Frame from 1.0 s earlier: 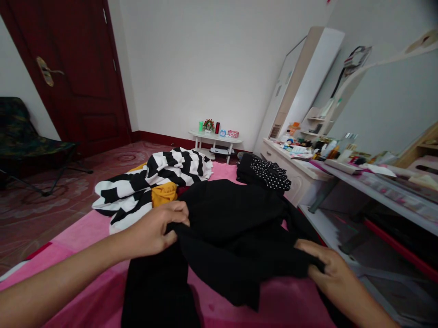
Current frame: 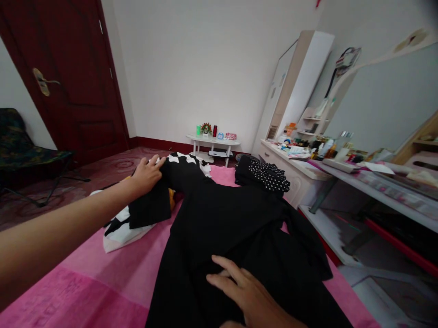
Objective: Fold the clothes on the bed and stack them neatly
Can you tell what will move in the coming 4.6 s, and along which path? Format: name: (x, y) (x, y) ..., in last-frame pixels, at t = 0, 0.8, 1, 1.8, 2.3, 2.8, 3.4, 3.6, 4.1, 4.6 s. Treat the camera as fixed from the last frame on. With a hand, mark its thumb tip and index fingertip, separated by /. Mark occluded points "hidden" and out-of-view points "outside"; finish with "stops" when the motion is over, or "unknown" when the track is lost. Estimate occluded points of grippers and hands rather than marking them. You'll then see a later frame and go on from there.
black long-sleeved sweatshirt: (236, 239) (243, 262) (243, 265) (232, 249) (232, 245) (235, 234) (237, 253) (236, 253) (234, 259) (240, 254)
left hand: (161, 176)/(169, 177) (183, 256)/(189, 237) (181, 247)/(182, 243) (210, 191)/(211, 185) (210, 194)/(207, 187) (212, 179)/(210, 173) (219, 198)/(214, 191) (219, 201)/(214, 192) (216, 211)/(211, 200) unknown
right hand: outside/(212, 277) (302, 264)/(292, 248) (329, 262)/(315, 248) (273, 201)/(272, 198) (265, 204)/(271, 205) unknown

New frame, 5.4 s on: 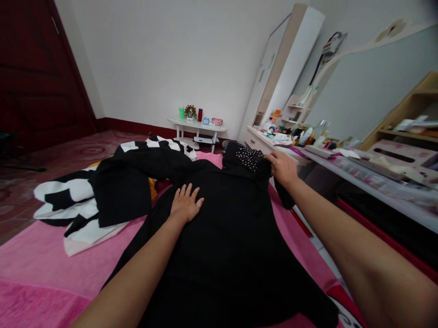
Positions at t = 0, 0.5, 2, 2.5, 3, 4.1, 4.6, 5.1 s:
black long-sleeved sweatshirt: (222, 232) (225, 236) (218, 226) (215, 235) (217, 240) (218, 229) (211, 220) hidden
left hand: (203, 198)/(198, 188) (204, 199)/(198, 188) (114, 260)/(130, 256) (105, 309)/(109, 316) (151, 293)/(165, 280) (224, 223)/(230, 218) (215, 199)/(220, 199) (217, 202)/(222, 202)
right hand: (271, 165)/(264, 160) (250, 210)/(247, 199) (309, 271)/(303, 266) (312, 289)/(307, 284) (295, 282)/(291, 277) (248, 188)/(250, 189) (219, 167)/(217, 164) unknown

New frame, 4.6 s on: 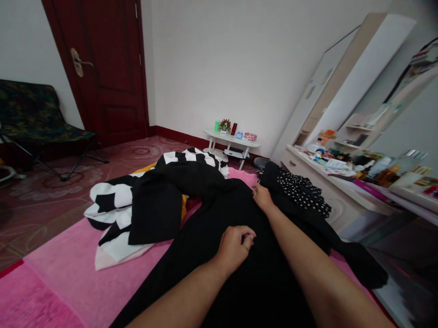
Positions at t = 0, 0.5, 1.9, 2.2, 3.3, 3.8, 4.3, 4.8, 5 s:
black long-sleeved sweatshirt: (240, 260) hidden (250, 288) (250, 288) (251, 299) (253, 300) (246, 283) (246, 275) (253, 285)
left hand: (252, 239)/(259, 241) (254, 244)/(262, 246) (247, 243)/(242, 225) (268, 291)/(260, 246) outside outside (201, 228)/(211, 210) (160, 166)/(160, 160) (203, 139)/(213, 134)

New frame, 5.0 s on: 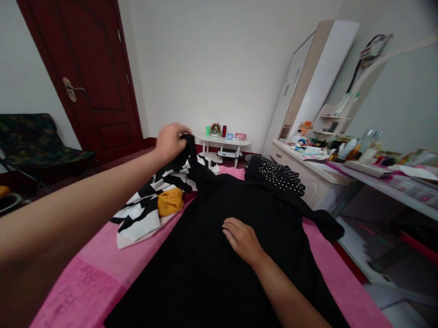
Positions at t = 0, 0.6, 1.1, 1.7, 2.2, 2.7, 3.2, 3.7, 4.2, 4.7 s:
black long-sleeved sweatshirt: (236, 244) (236, 250) (235, 253) (250, 247) (251, 242) (254, 233) (254, 230) (254, 232) (253, 239) (260, 250)
left hand: (186, 144)/(193, 139) (183, 237)/(191, 213) (174, 258)/(173, 256) (251, 289)/(251, 289) (236, 220)/(233, 207) unknown
right hand: (227, 230)/(221, 226) (233, 226)/(228, 222) (244, 203)/(244, 194) (257, 209)/(259, 204) (263, 215)/(257, 205) (240, 184)/(243, 178) (241, 183)/(242, 179) (223, 185)/(227, 180) (228, 201)/(227, 198) (295, 219)/(299, 204)

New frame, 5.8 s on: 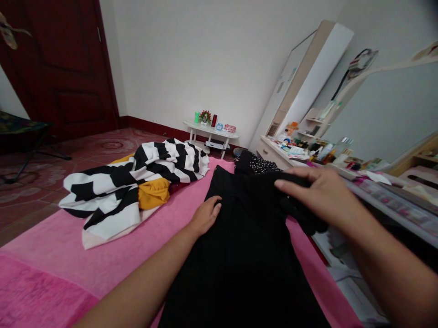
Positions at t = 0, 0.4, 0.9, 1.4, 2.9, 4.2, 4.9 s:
black long-sleeved sweatshirt: (240, 244) (242, 240) (238, 249) (237, 249) (241, 231) (239, 235) (237, 236)
left hand: (220, 204)/(224, 199) (214, 197)/(218, 193) (215, 199)/(216, 194) (215, 205)/(218, 196) (226, 181)/(230, 169) (223, 187)/(223, 186) (228, 189)/(232, 183)
right hand: (276, 183)/(275, 181) (202, 280)/(198, 272) outside/(193, 325) outside (188, 268)/(194, 264) (232, 198)/(233, 186) (232, 195)/(231, 190)

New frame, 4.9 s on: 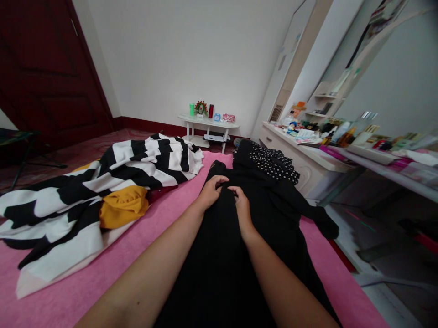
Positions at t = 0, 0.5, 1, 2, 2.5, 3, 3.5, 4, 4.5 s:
black long-sleeved sweatshirt: (240, 244) (241, 244) (241, 243) (239, 253) (239, 253) (244, 249) (244, 250) (246, 268) (244, 268)
left hand: (224, 189)/(229, 181) (228, 192)/(228, 183) (216, 188)/(225, 183) (217, 186)/(218, 178) (211, 212)/(213, 202) (234, 232)/(234, 212) (233, 231)/(233, 213) (227, 233)/(239, 231) (219, 222)/(220, 206)
right hand: (229, 197)/(227, 190) (243, 200)/(243, 201) (219, 202)/(222, 191) (220, 206)/(225, 192) (217, 234)/(221, 213) (317, 220)/(319, 214) (344, 166)/(351, 154) (322, 270)/(305, 247) outside

